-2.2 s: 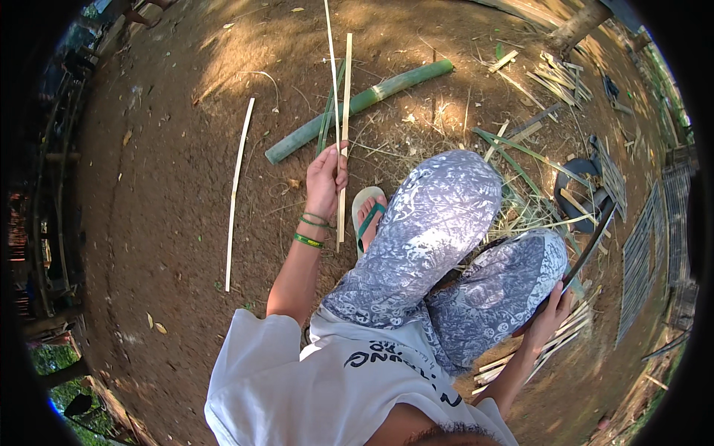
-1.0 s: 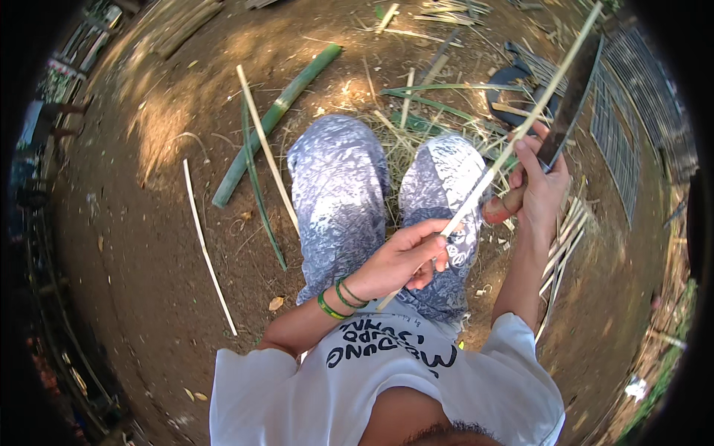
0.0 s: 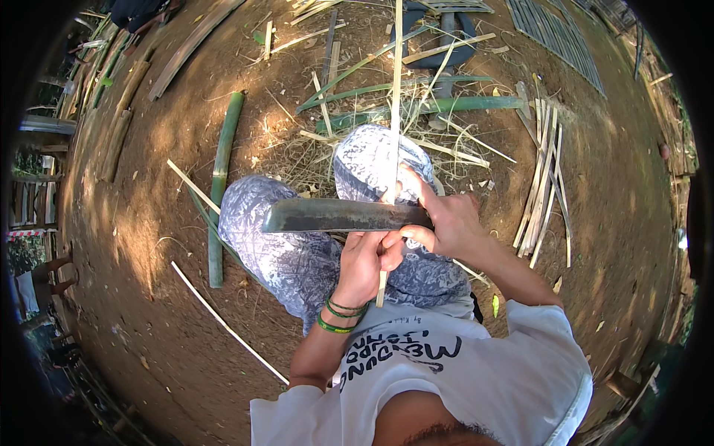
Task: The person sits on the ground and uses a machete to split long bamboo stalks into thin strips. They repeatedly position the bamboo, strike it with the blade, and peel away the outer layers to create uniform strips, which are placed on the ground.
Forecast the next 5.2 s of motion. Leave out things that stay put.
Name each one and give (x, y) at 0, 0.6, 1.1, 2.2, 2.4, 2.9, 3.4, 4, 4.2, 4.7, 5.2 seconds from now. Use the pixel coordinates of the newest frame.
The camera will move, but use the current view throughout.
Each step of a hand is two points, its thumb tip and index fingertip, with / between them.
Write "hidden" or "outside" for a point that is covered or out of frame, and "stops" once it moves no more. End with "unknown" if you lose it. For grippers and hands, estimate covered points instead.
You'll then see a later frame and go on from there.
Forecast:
machete with wooden handle: (368, 216) (391, 145) (372, 163) (353, 189) (349, 199) (348, 201) (357, 209) (367, 177) (365, 181) (364, 163) (460, 8)
thin bamboo strip, green on one side: (395, 145) (411, 154) (401, 129) (391, 98) (400, 99) (379, 109) (382, 134) (402, 148) (396, 162) (383, 154) (407, 154)
left hand: (384, 222)/(388, 241) (388, 267)/(397, 229) (376, 272)/(385, 236) (382, 192)/(386, 167) (377, 199)/(397, 197) (372, 198)/(380, 223) (375, 211)/(385, 230) (371, 280)/(380, 250) (358, 303)/(368, 273) (337, 324)/(345, 292) (331, 343)/(340, 320)
right hand: (399, 235)/(409, 165) (422, 185)/(438, 132) (421, 179)/(427, 123) (397, 213)/(399, 156) (390, 219)/(392, 155) (389, 218)/(390, 156) (389, 225)/(399, 153) (405, 204)/(418, 144) (407, 198)/(418, 137) (410, 164)/(414, 95) (503, 39)/(512, 21)

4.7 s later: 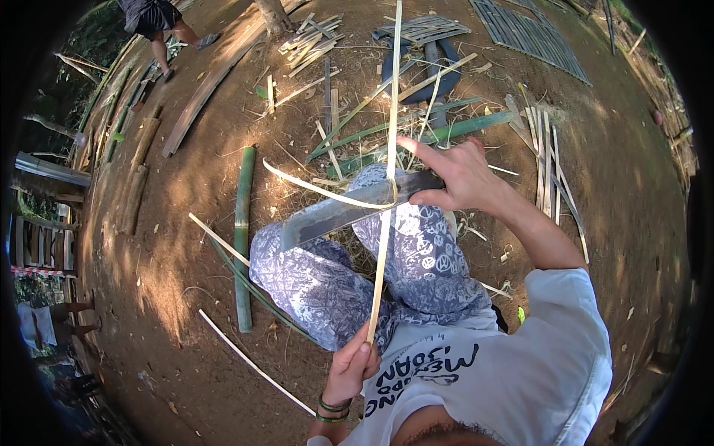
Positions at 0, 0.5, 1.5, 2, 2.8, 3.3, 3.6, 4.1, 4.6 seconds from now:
machete with wooden handle: (374, 200) (434, 42) (432, 22) (436, 0) (427, 7) (289, 54) (293, 65) (332, 8) (303, 0)
thin bamboo strip, green on one side: (389, 190) (412, 186) (403, 149) (390, 121) (357, 115) (70, 113) (158, 169) (264, 159) (292, 160)
left hand: (366, 348)/(371, 319) (362, 368)/(369, 347) (358, 330)/(379, 313) (356, 256)/(359, 218) (359, 215)/(346, 176) (85, 116)/(82, 113) (159, 143)/(160, 138) (240, 276)/(213, 247) (287, 230)/(286, 188)
right hand: (413, 195)/(407, 133) (475, 62)/(481, 42) (409, 48)/(399, 59) (395, 28)/(407, 44) (407, 38)/(391, 53) (298, 148)/(288, 162) (269, 90)/(259, 107) (295, 21)/(301, 33) (290, 22)/(286, 41)

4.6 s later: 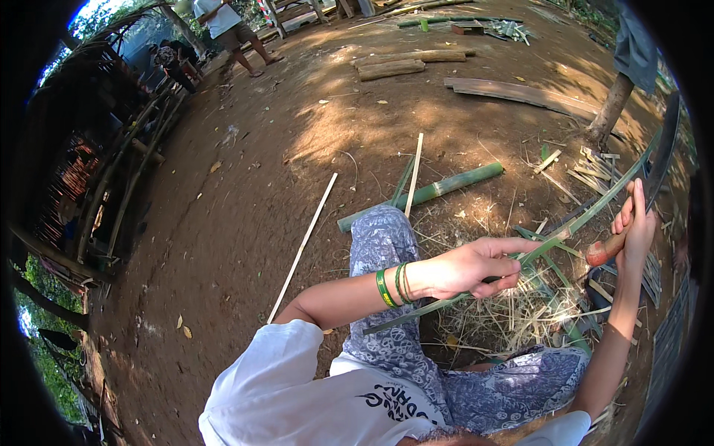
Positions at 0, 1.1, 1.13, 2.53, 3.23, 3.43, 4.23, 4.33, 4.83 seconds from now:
machete with wooden handle: (652, 184) (565, 227) (562, 224) (551, 234) (518, 270) (518, 269) (531, 249) (527, 252) (551, 237)
thin bamboo strip, green on one side: (554, 240) (568, 222) (567, 221) (561, 227) (551, 231) (551, 234) (558, 244) stops
left hand: (516, 265)/(539, 247) (538, 253)/(551, 234) (537, 252)/(551, 234) (516, 279)/(529, 261) (520, 271)/(534, 255) (522, 272)/(534, 257) (521, 280)/(538, 273) (520, 283)/(537, 273) (511, 292)/(529, 281)
right hand: (637, 183)/(621, 183) (566, 265)/(576, 239) (564, 266)/(577, 238) (555, 270)/(578, 241) (530, 296)/(551, 261) (528, 295)/(551, 261) (544, 285)/(568, 252) (547, 280)/(571, 249) (560, 275)/(582, 245)

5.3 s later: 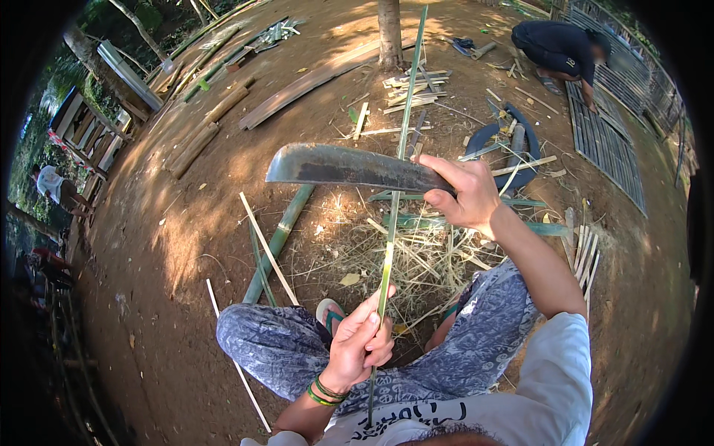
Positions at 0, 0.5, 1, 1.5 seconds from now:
machete with wooden handle: (379, 172) (366, 211) (448, 4) (393, 65)
thin bamboo strip, green on one side: (392, 229) (386, 200) (422, 215) (360, 190)
left hand: (372, 314)/(391, 285) (373, 300)/(391, 270) (381, 332)/(405, 302) (349, 269)/(367, 233)
right hand: (422, 199)/(421, 157) (417, 205)/(416, 160) (482, 43)/(469, 45) (441, 105)/(437, 98)

